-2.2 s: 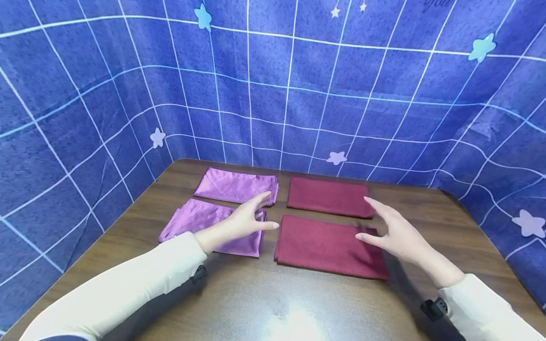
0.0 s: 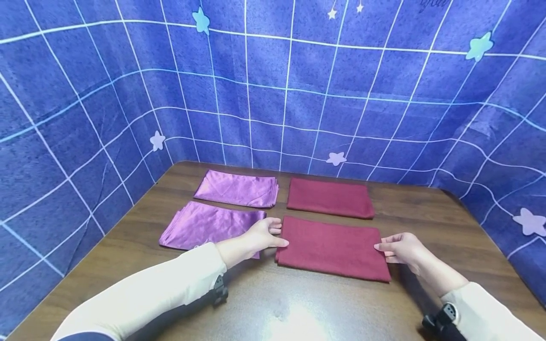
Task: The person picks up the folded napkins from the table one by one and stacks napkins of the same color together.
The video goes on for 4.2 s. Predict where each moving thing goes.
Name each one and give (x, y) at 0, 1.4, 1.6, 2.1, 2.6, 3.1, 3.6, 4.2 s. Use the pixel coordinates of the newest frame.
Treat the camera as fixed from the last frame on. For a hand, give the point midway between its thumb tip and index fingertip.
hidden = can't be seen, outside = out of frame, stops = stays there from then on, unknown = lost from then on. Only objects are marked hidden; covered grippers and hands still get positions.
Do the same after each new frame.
folded burgundy napkin: (331, 247) (333, 248) (334, 248) (334, 250) (334, 248) (335, 244) (334, 241) (334, 236)
left hand: (279, 233) (287, 235) (287, 236) (287, 237) (283, 234) (283, 229) (282, 227) (282, 222)
right hand: (372, 247) (370, 247) (370, 247) (368, 246) (370, 245) (371, 242) (372, 240) (373, 235)

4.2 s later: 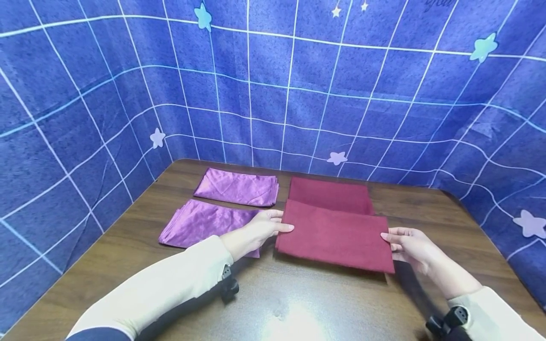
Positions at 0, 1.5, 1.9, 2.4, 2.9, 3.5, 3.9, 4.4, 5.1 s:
folded burgundy napkin: (335, 236) (343, 218) (342, 214) (340, 208) (341, 202) (338, 194) (338, 189) (337, 184) (335, 181)
left hand: (283, 221) (287, 203) (289, 199) (289, 195) (290, 188) (289, 179) (290, 175) (291, 172) (291, 170)
right hand: (374, 236) (383, 217) (382, 213) (379, 206) (379, 199) (375, 193) (374, 188) (372, 183) (368, 181)

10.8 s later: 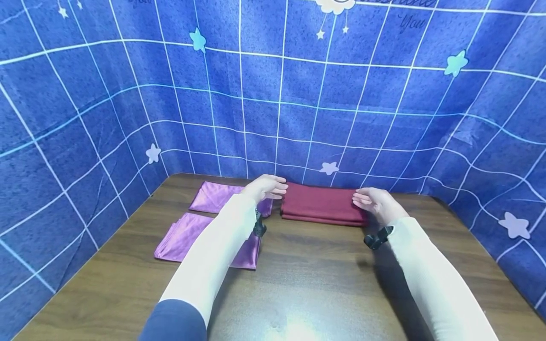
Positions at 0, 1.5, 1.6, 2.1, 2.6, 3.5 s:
left hand: (279, 185) (259, 187) (256, 188) (241, 190) (226, 194) (192, 205)
right hand: (351, 192) (321, 197) (318, 198) (304, 204) (291, 210) (267, 226)

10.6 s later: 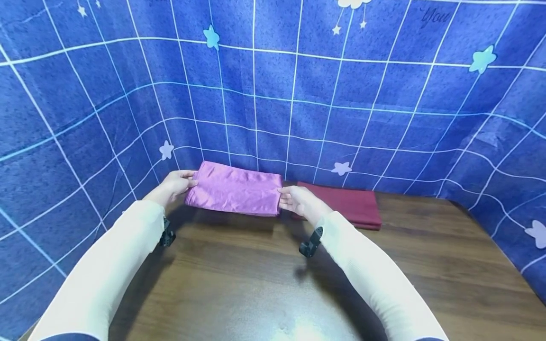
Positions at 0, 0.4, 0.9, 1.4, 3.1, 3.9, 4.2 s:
folded purple satin napkin: (236, 189) (240, 187) (242, 187) (243, 188) (245, 198) stops
left hand: (193, 178) (196, 175) (200, 175) (202, 176) (206, 186) (205, 191) (206, 191)

